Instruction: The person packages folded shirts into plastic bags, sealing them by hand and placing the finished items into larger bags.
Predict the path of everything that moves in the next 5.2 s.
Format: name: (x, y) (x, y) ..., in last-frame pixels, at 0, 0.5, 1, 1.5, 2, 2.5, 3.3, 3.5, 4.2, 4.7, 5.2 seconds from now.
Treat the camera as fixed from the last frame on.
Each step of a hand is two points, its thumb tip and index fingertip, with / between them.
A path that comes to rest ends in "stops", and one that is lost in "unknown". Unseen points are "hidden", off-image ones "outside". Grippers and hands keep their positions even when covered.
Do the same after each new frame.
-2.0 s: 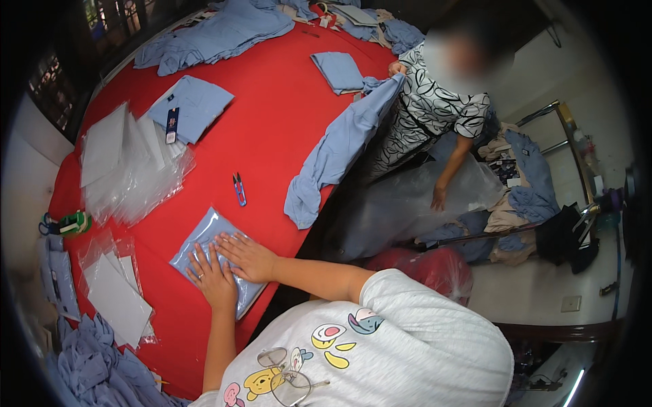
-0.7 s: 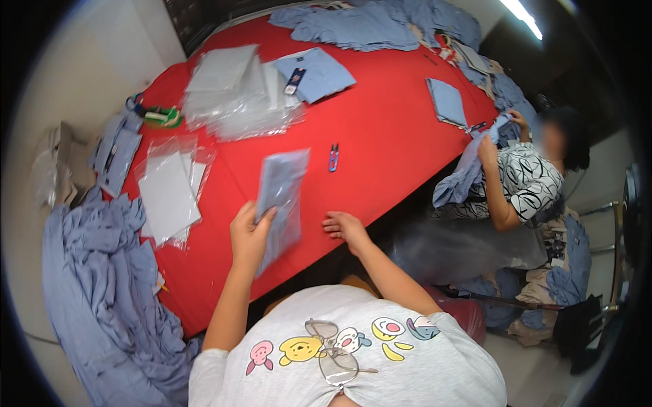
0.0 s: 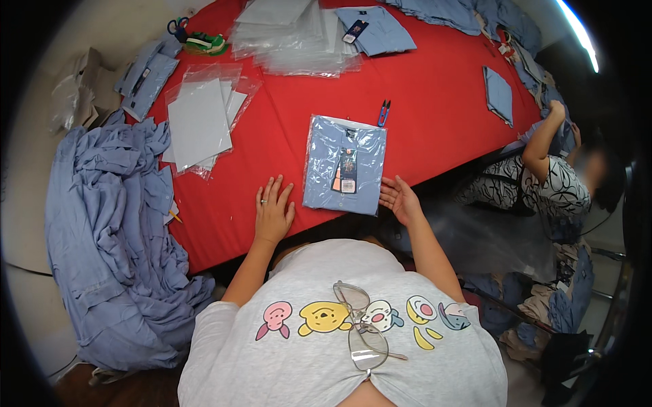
blue shirt packed in clear bag: (345, 166) (343, 165) (347, 159) (370, 106) (234, 125) (220, 159) (226, 161) (225, 161) hidden hidden hidden
blue shirt packed in clear bag: (150, 85) (150, 85) (150, 85) (150, 85) (150, 85) (150, 85) (153, 94) (151, 97) (213, 156) (223, 160) (232, 160)
left hand: (292, 204)/(290, 184) (292, 203)/(289, 184) (290, 204)/(288, 186) (262, 196)/(236, 189) (230, 201)/(229, 193) (203, 175)/(210, 167) (212, 186)/(225, 177) (205, 181)/(217, 172) (193, 180)/(204, 168) (210, 186)/(216, 175) (216, 190)/(222, 178)
right hand: (397, 176)/(381, 180) (370, 184)/(369, 179) (370, 172)/(366, 163) (400, 108)/(388, 103) (255, 104)/(245, 106) (192, 60)/(195, 66) (152, 59)/(158, 60) (154, 63)/(158, 61) (247, 148)/(243, 134) (182, 58)/(186, 62) (149, 61)/(159, 55)

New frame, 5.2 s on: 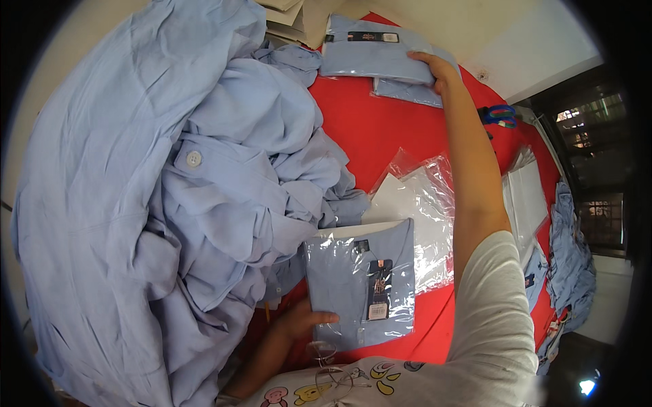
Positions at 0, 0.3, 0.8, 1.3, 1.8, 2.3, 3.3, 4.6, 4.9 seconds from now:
blue shirt packed in clear bag: (377, 51) (420, 147) (361, 287) (361, 290) (345, 294) hidden hidden outside outside
blue shirt packed in clear bag: (410, 90) (410, 90) (410, 90) (413, 71) (424, 102) outside outside hidden hidden
large translucent plastic sack: hidden hidden hidden hidden hidden outside outside (420, 402) outside
left hand: (333, 320)/(341, 298) (331, 308)/(341, 288) (330, 307)/(331, 282) (325, 322)/(322, 289) (301, 306)/(308, 278) unknown
right hand: (407, 55)/(413, 59) (435, 155)/(429, 139) (363, 376)/(356, 373) (432, 71)/(450, 78) (468, 116)/(465, 107) outside outside (406, 403)/(410, 403) outside

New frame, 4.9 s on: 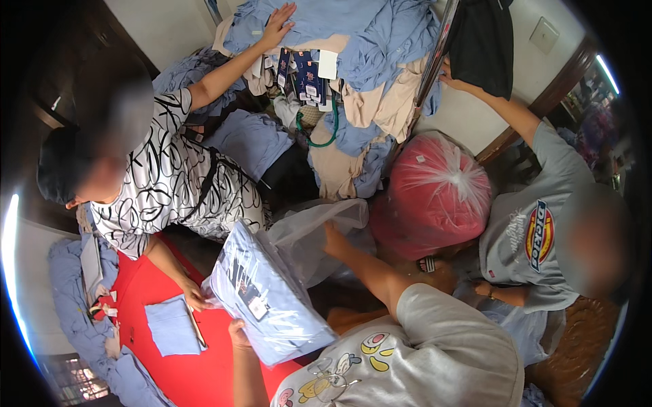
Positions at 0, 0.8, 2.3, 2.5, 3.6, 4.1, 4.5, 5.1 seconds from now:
blue shirt packed in clear bag: (265, 295) (287, 315) (328, 266) (326, 276) (309, 224) (298, 185) (299, 201) hidden
large translucent plastic sack: (311, 239) (309, 242) (314, 246) (313, 238) (256, 264) (256, 264) (256, 264) (310, 260)
left hand: (241, 324)/(251, 297) (263, 342)/(272, 315) (298, 279)/(305, 267) (296, 292)/(303, 276) (293, 238)/(297, 227) (280, 206)/(270, 182) (287, 224)/(285, 211) (356, 304)/(352, 301)
right hand: (325, 241)/(323, 218) (335, 235)/(333, 236) (383, 236)/(383, 231) (390, 249)/(391, 248) (347, 201)/(345, 199) (356, 174)/(341, 160) (333, 184)/(318, 171) (434, 255)/(435, 251)

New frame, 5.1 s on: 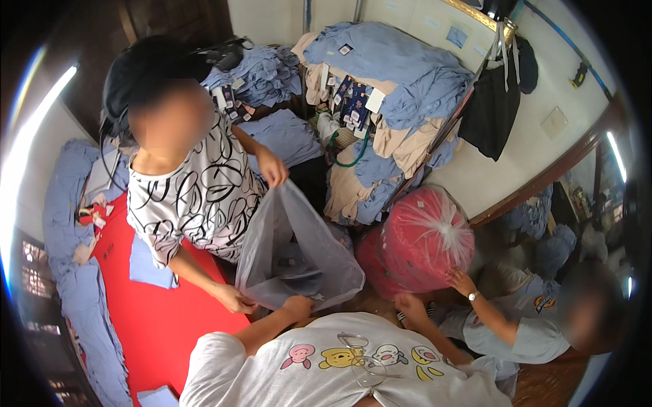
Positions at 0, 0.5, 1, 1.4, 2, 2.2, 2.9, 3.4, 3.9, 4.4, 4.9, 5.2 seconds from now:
large translucent plastic sack: (293, 259) (317, 266) outside stops
left hand: (315, 312)/(313, 309) (327, 295)/(334, 292) (310, 267)/(308, 249) (356, 243)/(358, 235) (293, 277)/(296, 265) (222, 290)/(223, 284) outside outside outside outside unknown
right hand: (395, 303)/(397, 300) (408, 311)/(406, 310) (403, 100)/(440, 99) (424, 86)/(443, 116) (385, 259)/(399, 235) (375, 302)/(376, 292) outside/(399, 403) outside outside outside unknown

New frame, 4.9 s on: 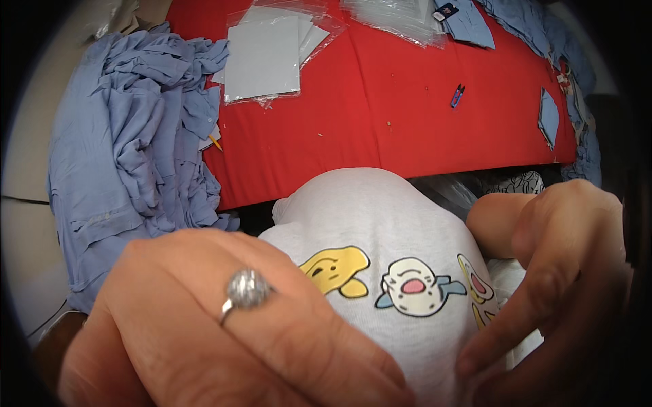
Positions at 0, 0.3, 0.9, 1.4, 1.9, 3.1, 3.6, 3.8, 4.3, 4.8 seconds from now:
left hand: outside outside outside outside (461, 391)/(476, 380) (458, 243)/(467, 268) (382, 270)/(402, 296) (373, 280)/(402, 313) (412, 263)/(465, 293) (394, 167)/(464, 265)
right hand: outside outside outside outside (441, 156)/(447, 147) (430, 139)/(435, 129) (429, 139)/(435, 131) (428, 140)/(433, 131) (442, 112)/(460, 104) (443, 110)/(461, 104)

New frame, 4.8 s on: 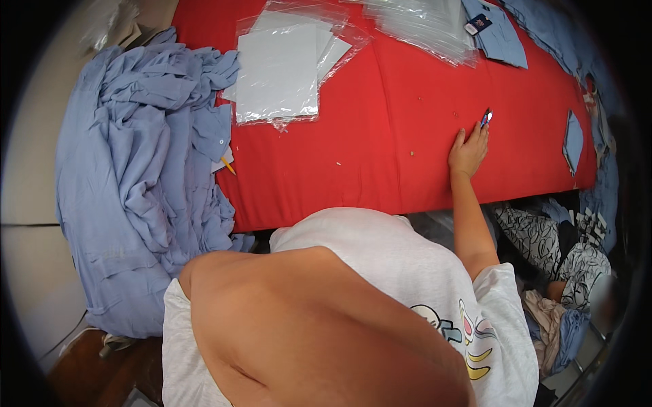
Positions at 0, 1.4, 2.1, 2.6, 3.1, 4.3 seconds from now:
clear bag with white insert: (277, 74) (274, 98) (312, 118) (306, 117) (308, 113) (312, 117)
left hand: outside (293, 145)/(276, 106) (306, 157)/(308, 118) (312, 159)/(307, 127) (305, 161)/(301, 130) (308, 164)/(307, 131)
right hand: (462, 129)/(481, 122) (332, 53)/(332, 55) (363, 99)/(368, 96) (364, 107)/(369, 107) (396, 112)/(401, 109) (376, 104)/(381, 106)

